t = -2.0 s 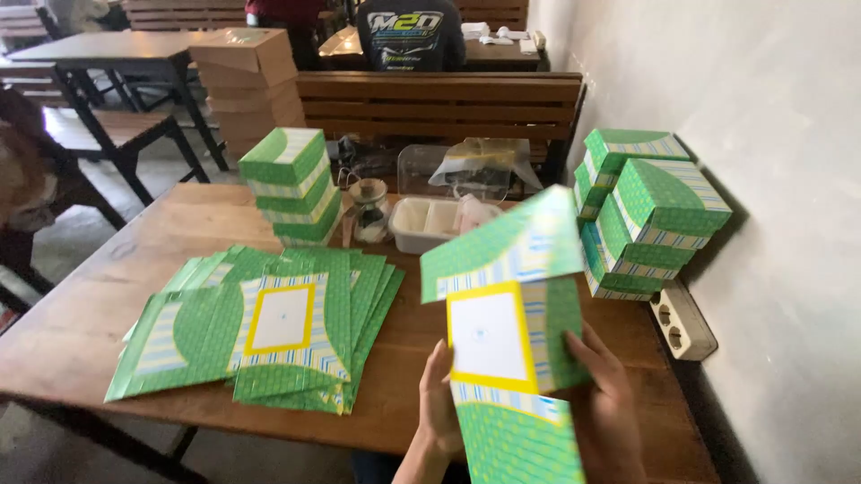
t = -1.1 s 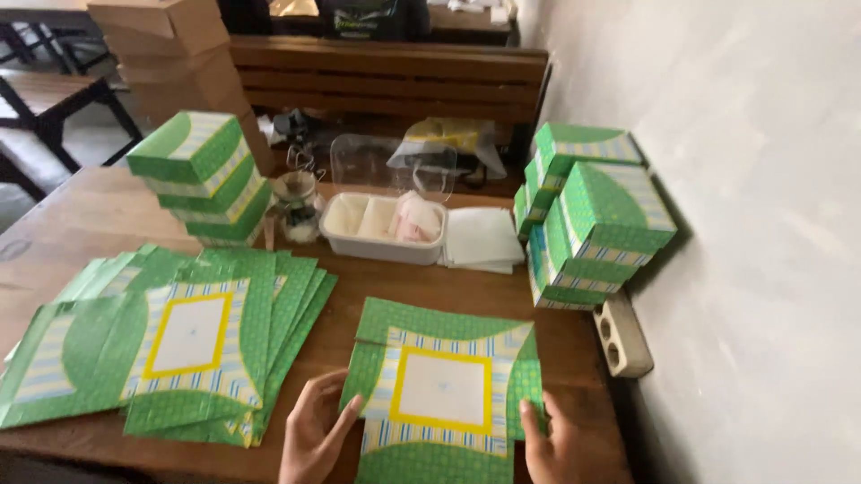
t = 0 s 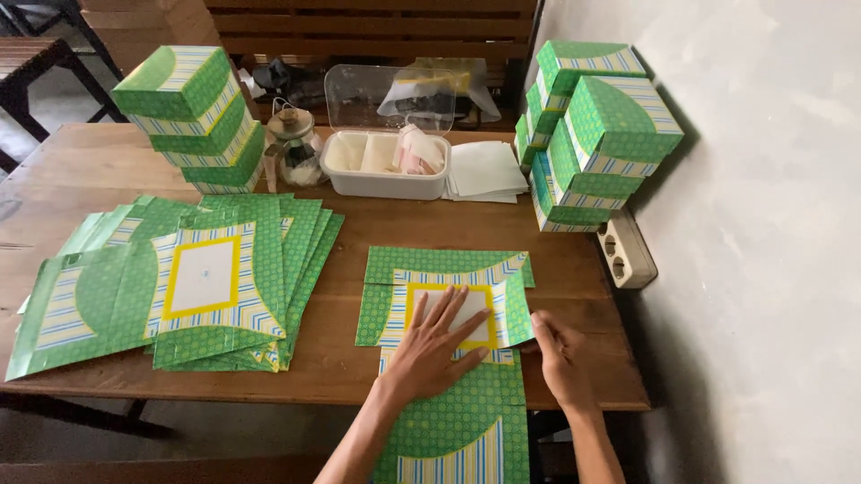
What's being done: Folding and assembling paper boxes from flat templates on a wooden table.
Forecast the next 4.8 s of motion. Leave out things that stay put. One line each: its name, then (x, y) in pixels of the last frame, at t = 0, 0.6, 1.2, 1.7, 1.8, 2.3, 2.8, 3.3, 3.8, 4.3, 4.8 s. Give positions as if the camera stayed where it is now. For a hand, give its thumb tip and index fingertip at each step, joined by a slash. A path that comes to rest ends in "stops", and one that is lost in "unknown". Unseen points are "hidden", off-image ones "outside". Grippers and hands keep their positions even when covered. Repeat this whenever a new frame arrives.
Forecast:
left hand: (486, 352)/(489, 307) (492, 387)/(470, 285) (491, 376)/(469, 301) (499, 386)/(469, 307) (499, 388)/(469, 308) (499, 389)/(468, 308) (491, 377)/(468, 301) (492, 380)/(469, 302) (496, 389)/(470, 308) (492, 381)/(461, 288) (492, 377)/(464, 287)
right hand: (534, 320)/(528, 344) (484, 350)/(471, 317) (493, 358)/(485, 325) (488, 329)/(479, 303) (486, 320)/(478, 295) (484, 318)/(476, 288) (490, 364)/(481, 331) (489, 361)/(481, 328) (478, 306)/(481, 279) (485, 355)/(482, 317) (491, 362)/(486, 331)

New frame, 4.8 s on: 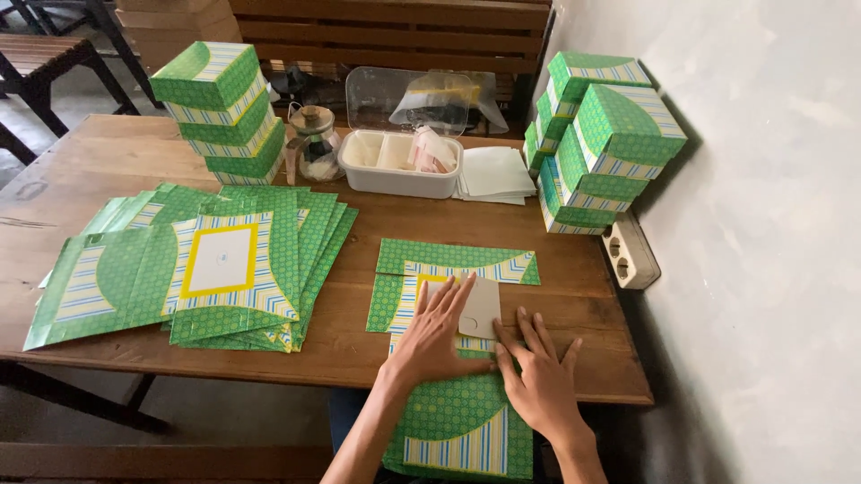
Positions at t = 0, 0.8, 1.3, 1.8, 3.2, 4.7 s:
left hand: (497, 362)/(473, 274) (505, 355)/(499, 304) (505, 362)/(507, 322) (504, 367)/(507, 318) (389, 336)/(370, 303) (400, 280)/(394, 265)
right hand: (496, 350)/(491, 321) (569, 293)/(563, 273) (575, 296)/(567, 273) (505, 304)/(493, 293) (458, 322)/(462, 313) (433, 332)/(458, 294)

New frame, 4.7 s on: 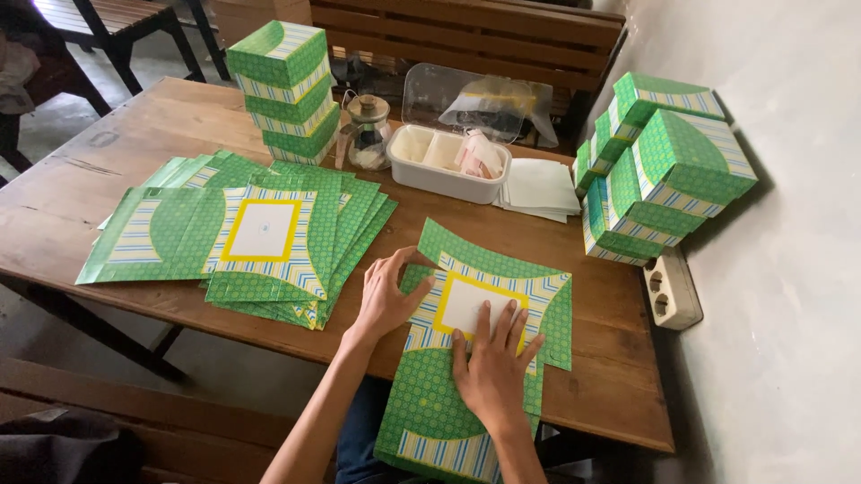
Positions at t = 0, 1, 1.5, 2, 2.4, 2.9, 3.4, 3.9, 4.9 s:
left hand: (432, 280)/(428, 264) (443, 333)/(414, 263) (477, 374)/(480, 309) (435, 339)/(438, 321) (445, 359)/(444, 335) (450, 335)/(447, 308) (455, 293)/(455, 272) (448, 350)/(445, 318) (440, 308)/(448, 285)
right hand: (456, 337)/(487, 304) (451, 341)/(443, 309) (487, 332)/(484, 304) (463, 334)/(472, 309) (462, 342)/(465, 309) (458, 342)/(463, 319) stops

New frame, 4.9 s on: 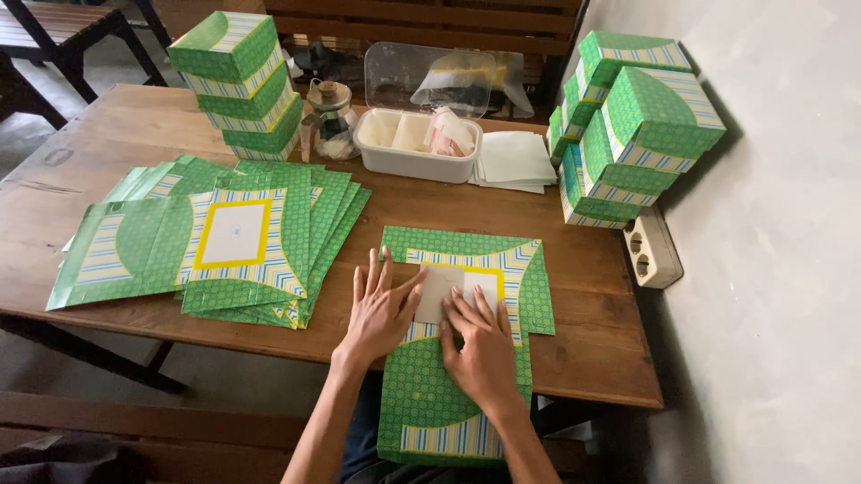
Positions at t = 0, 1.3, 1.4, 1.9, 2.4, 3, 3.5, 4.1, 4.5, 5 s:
green patterned flat box template: (457, 335) (456, 334) (456, 334) (455, 334) (455, 336) (456, 336) (453, 332) (441, 318) (327, 195) (436, 295)
left hand: (419, 290)/(426, 266) (423, 334)/(423, 302) (424, 324)/(423, 292) (432, 289)/(427, 258) (430, 356)/(423, 313) (428, 301)/(428, 273) (444, 335)/(414, 259) (400, 278)/(394, 305) (304, 185)/(313, 174) (435, 362)/(464, 329)
right hand: (439, 326)/(444, 298) (443, 323)/(445, 299) (444, 323)/(446, 298) (440, 323)/(443, 298) (444, 322)/(446, 298) (440, 322)/(443, 297) (456, 326)/(462, 283) (486, 305)/(496, 274) (503, 294)/(498, 272) (568, 291)/(549, 279)

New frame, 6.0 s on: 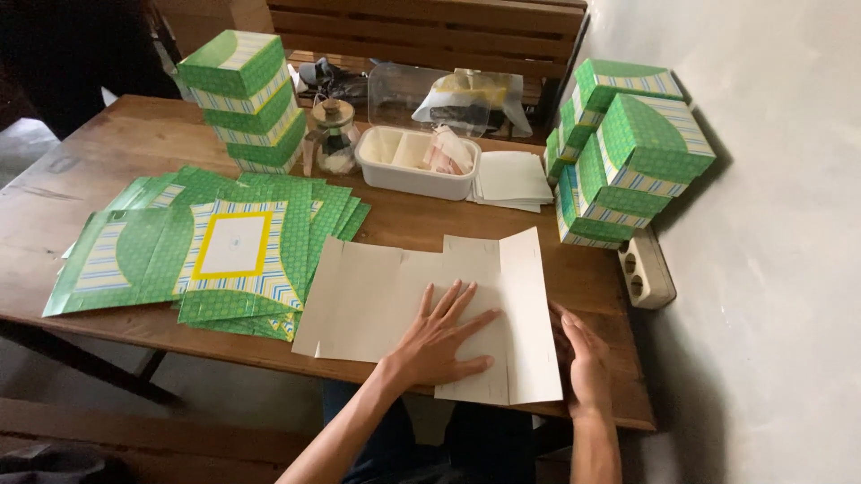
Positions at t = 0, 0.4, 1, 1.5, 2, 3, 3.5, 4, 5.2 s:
left hand: (491, 360)/(498, 310) (490, 362)/(489, 314) (475, 323)/(484, 290) (486, 332)/(483, 292) stops
right hand: (563, 319)/(550, 303) (505, 333)/(492, 305) (479, 343)/(475, 315) (504, 346)/(520, 313) (500, 306)/(523, 282) (495, 324)/(502, 289) (489, 373)/(498, 336) (489, 302)/(494, 279) (493, 385)/(503, 346)

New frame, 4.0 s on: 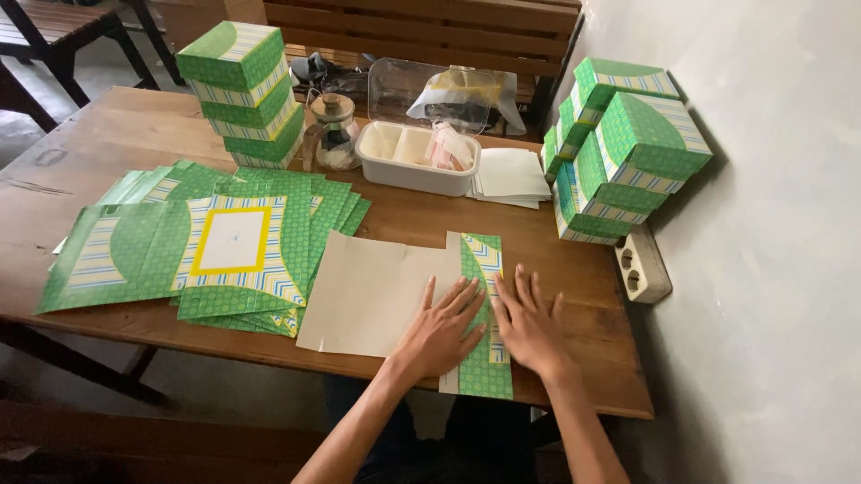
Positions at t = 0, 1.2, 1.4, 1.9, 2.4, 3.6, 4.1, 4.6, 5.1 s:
green patterned flat box template: (424, 309) (424, 308) (424, 308) (424, 309) (425, 308) (417, 309) (418, 321) (422, 279) (416, 311)
left hand: (486, 328)/(485, 294) (488, 327)/(485, 290) (488, 327)/(485, 289) (487, 327)/(485, 294) (487, 328)/(486, 294) (395, 395)/(390, 306) (346, 386)/(368, 358) (330, 218)/(323, 182) (483, 348)/(493, 305)
right hand: (491, 297)/(494, 275) (496, 380)/(504, 340) (495, 368)/(503, 332) (491, 310)/(497, 288) (489, 272)/(496, 252) (490, 312)/(478, 321) (515, 309)/(504, 318) (564, 272)/(563, 260) (513, 299)/(523, 291)

